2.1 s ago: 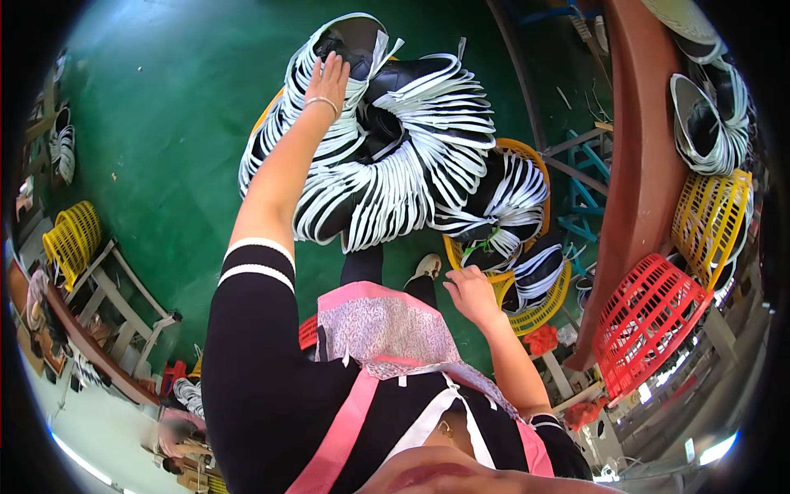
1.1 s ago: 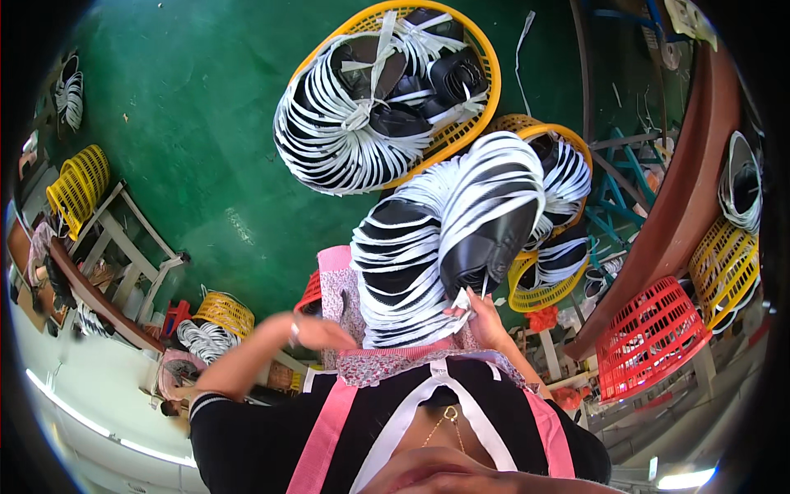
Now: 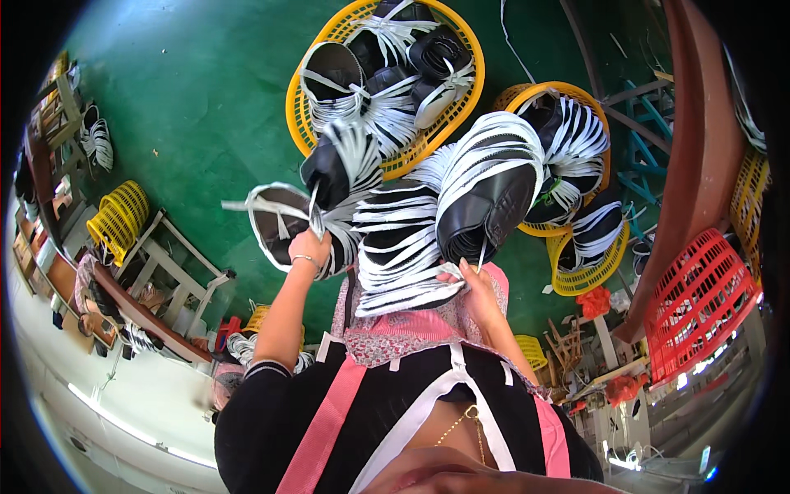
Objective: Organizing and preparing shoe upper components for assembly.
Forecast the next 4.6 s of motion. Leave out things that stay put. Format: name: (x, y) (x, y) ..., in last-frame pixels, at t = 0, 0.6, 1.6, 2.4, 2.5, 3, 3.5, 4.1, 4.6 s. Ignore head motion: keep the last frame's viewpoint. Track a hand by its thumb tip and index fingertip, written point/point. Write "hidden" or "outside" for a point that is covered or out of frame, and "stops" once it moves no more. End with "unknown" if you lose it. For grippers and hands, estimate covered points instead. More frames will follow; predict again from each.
large bundle of black shoe uppers: (444, 222) (445, 154) (424, 284) (552, 162) (536, 164) (673, 350) (672, 422) stops
tied bundle of black shoe uppers: (315, 198) (334, 148) (313, 296) (409, 120) (421, 128) (681, 275) (681, 275) hidden hidden
tied bundle of black shoe uppers: (352, 99) (352, 99) (352, 99) (352, 99) (352, 99) (352, 99) (352, 99) (362, 100) (331, 135)
small bundle of black shoe pieces: (442, 68) (442, 68) (442, 68) (442, 68) (442, 68) (442, 68) (442, 68) (477, 88) (420, 185)
left hand: (328, 232)/(315, 239) (374, 209)/(357, 209) (328, 305)/(305, 307) (338, 97)/(346, 87) (399, 157)/(393, 155) (443, 234)/(451, 230) (341, 214)/(344, 211) (352, 100)/(341, 79) (351, 179)/(330, 178)
right hand: (466, 261)/(453, 279) (453, 175)/(445, 178) (459, 300)/(456, 309) (604, 24)/(610, 19) (552, 33)/(561, 33) (680, 327)/(697, 338) (433, 196)/(437, 179) (486, 118)/(479, 121) (430, 250)/(423, 260)

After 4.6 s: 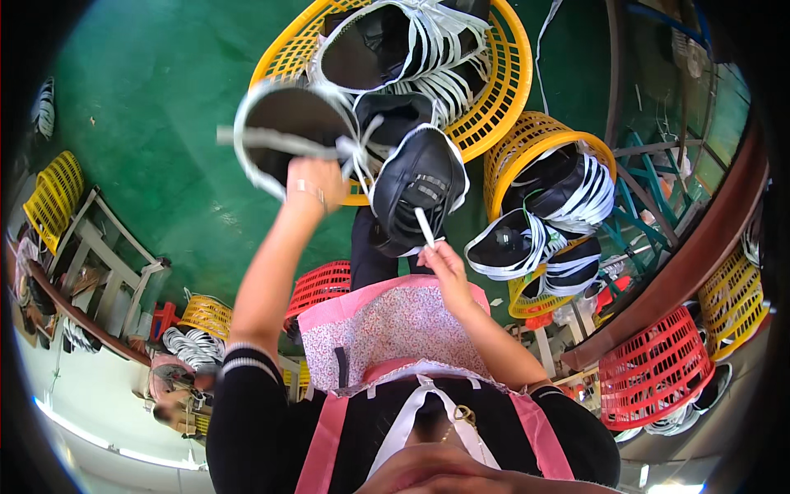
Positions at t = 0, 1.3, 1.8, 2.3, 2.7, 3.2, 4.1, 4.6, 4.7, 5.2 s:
tied bundle of black shoe uppers: (327, 136) (336, 269) (320, 265) (299, 275) (296, 188) (317, 203) stops
small bundle of black shoe pieces: (417, 185) (513, 138) (465, 316) (491, 263) (446, 278) (455, 288) (467, 263) (485, 252) (501, 251) (548, 274)
bundle of white-edged black uppers: (395, 43) (473, 67) (438, 239) (463, 191) (429, 225) (419, 239) (386, 223) (393, 215) (407, 207) (440, 262)
bundle of brown and black uppers: hidden (413, 80) (413, 80) (413, 80) (413, 80) (441, 73) (460, 76) (449, 82) (451, 81) (406, 212)
left hand: (348, 180)/(327, 179) (349, 371)/(338, 378) (330, 357)/(315, 371) (270, 348)/(275, 345) (337, 180)/(322, 184) (384, 72)/(369, 61) (422, 84)/(408, 47) (416, 68)/(411, 61) (402, 90)/(407, 79) (390, 292)/(396, 271)
right hand: (428, 250)/(422, 260) (532, 99)/(537, 85) (455, 322)/(457, 309) (497, 277)/(506, 275) (466, 319)/(471, 307) (446, 324)/(452, 320) (437, 330)/(440, 317) (451, 319)/(452, 311) (463, 311)/(463, 305) (489, 304)/(479, 296)

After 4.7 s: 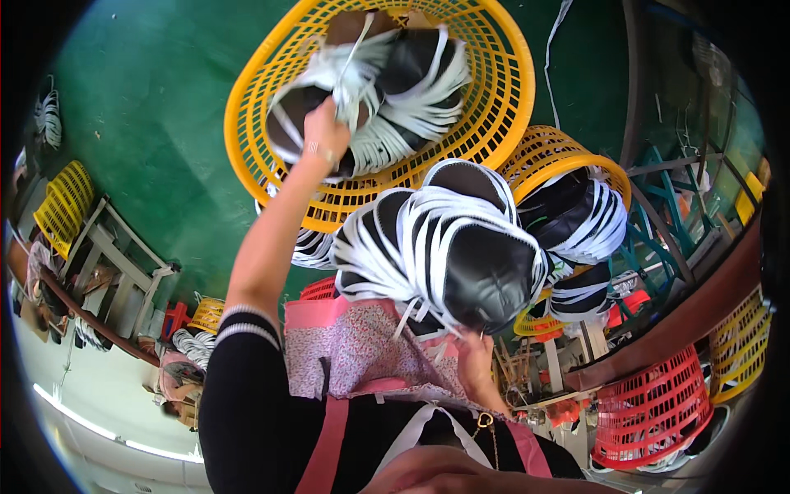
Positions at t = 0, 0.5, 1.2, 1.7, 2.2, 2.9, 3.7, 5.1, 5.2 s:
tied bundle of black shoe uppers: (309, 247) (309, 247) (309, 247) (309, 235) (284, 315) (345, 165) (484, 195) stops
small bundle of black shoe pieces: (481, 266) (504, 267) (543, 238) (562, 227) (578, 335) (477, 419) (373, 366) (289, 363) (281, 363)
bundle of white-edged black uppers: (395, 228) (414, 304) (343, 336) (368, 288) hidden hidden hidden hidden hidden
bundle of brown and black uppers: (367, 96) (296, 278) (413, 312) (449, 281) (409, 348) (460, 438) (390, 371) (363, 375) (360, 371)
left hand: (340, 118)/(341, 105) (348, 336)/(349, 315) (471, 370)/(479, 350) (320, 238)/(298, 213) (316, 354)/(299, 351) (319, 225)/(318, 200) (385, 320)/(394, 307) (575, 208)/(572, 196) (567, 257)/(566, 248)
right hand: (465, 330)/(466, 323) (469, 331)/(458, 323) (478, 309)/(474, 283) (514, 309)/(506, 293) (471, 398)/(497, 368) (418, 417)/(434, 404) (354, 350)/(354, 350) (289, 345)/(299, 343) (288, 343)/(299, 340)

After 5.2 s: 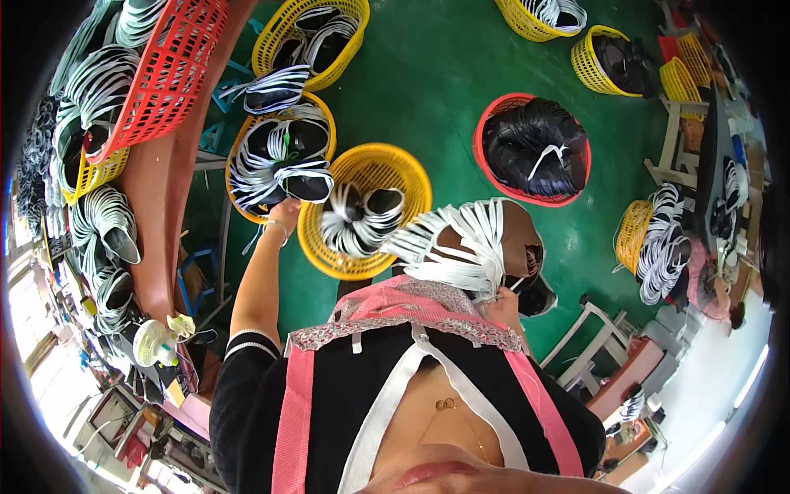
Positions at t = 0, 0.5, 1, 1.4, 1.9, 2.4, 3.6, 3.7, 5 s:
small bundle of black shoe pieces: (536, 296) (549, 298) (611, 152) (607, 68) outside outside hidden hidden hidden
bundle of brown and black uppers: (472, 247) (512, 212) (528, 110) (523, 46) outside outside hidden hidden (131, 74)
left hand: (296, 210)/(299, 206) (324, 202)/(325, 204) (338, 103)/(339, 103) (370, 88)/(371, 90) (346, 2)/(346, 7) outside outside outside outside
right hand: (488, 300)/(484, 290) (511, 273)/(509, 259) (551, 143)/(549, 129) (552, 62)/(547, 56) outside outside unknown

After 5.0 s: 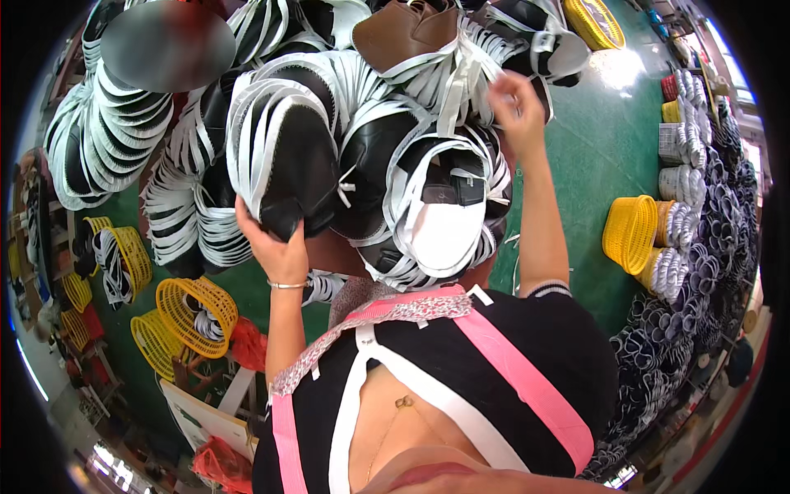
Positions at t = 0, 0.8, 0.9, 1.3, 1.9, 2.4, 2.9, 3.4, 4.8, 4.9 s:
tied bundle of black shoe uppers: (315, 148) (236, 323) (200, 342) (167, 371) hidden hidden hidden hidden hidden hidden
tied bundle of black and white uppers: (442, 210) (445, 190) (427, 201) (448, 192) (398, 260) (343, 273) (308, 299) (183, 344) hidden hidden
tied bundle of black shoe uppers: (197, 222) (197, 222) (197, 222) (197, 222) (197, 222) (219, 198) (188, 311) (185, 326) stops
tied bundle of black shoe uppers: (204, 130) (204, 130) (204, 130) (204, 130) (204, 130) (204, 130) (204, 130) (204, 130) (246, 124) (240, 156)
left hand: (298, 214)/(242, 191) (158, 361)/(121, 348) (138, 396)/(107, 388) (143, 391)/(127, 392) (225, 308)/(219, 297) (173, 225)/(175, 235) (128, 368)/(126, 361) (304, 363)/(304, 363) (240, 167)/(201, 142) (233, 201)/(194, 180)
right hand: (483, 103)/(492, 81) (474, 119)/(478, 103) (465, 128)/(468, 107) (459, 205)/(472, 188) (414, 259)/(413, 242) (322, 286)/(320, 281) (298, 318)/(304, 320) (162, 372)/(168, 367) (292, 58)/(309, 38) (282, 56)/(301, 30)

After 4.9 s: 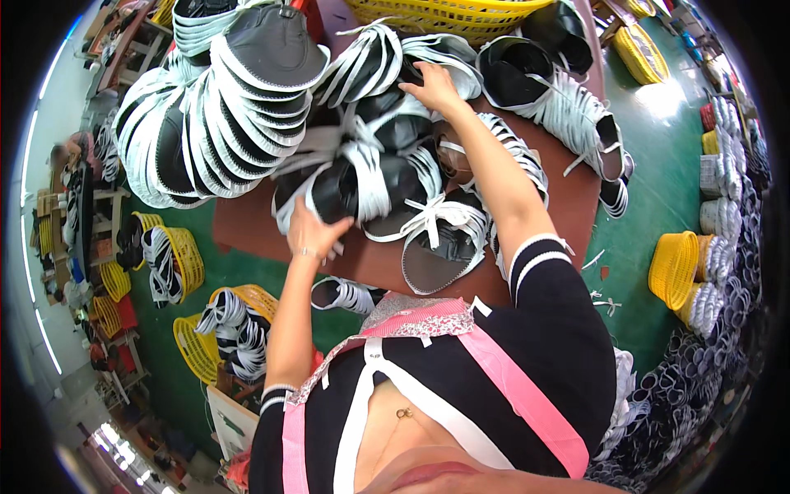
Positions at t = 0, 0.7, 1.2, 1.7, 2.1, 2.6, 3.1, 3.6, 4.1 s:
bundle of white-edged black uppers: (552, 101) (552, 101) (552, 101) (552, 101) (556, 103) (521, 124) (492, 103) stops
tied bundle of black shoe uppers: (352, 179) (222, 367) (255, 365) (255, 365) (255, 365) (255, 365) hidden hidden hidden
small tied bundle of black uppers: (426, 228) (410, 250) (411, 251) (423, 239) (403, 243) (337, 314) (330, 344) (256, 362) (257, 366)
left hand: (348, 223)/(302, 197) (223, 384)/(195, 387) (307, 381)/(305, 383) (370, 279)/(358, 255) (399, 254)/(398, 236) (334, 318)/(325, 306) (311, 354)/(301, 350) (243, 377)/(238, 385) (324, 361)/(324, 359)
right hand: (401, 86)/(417, 63) (405, 243)/(403, 216) (414, 301)/(417, 284) (424, 276)/(426, 258) (538, 108)/(551, 97) (488, 114)/(493, 104) (530, 223)/(550, 214) (457, 249)/(469, 225) (327, 372)/(312, 354)

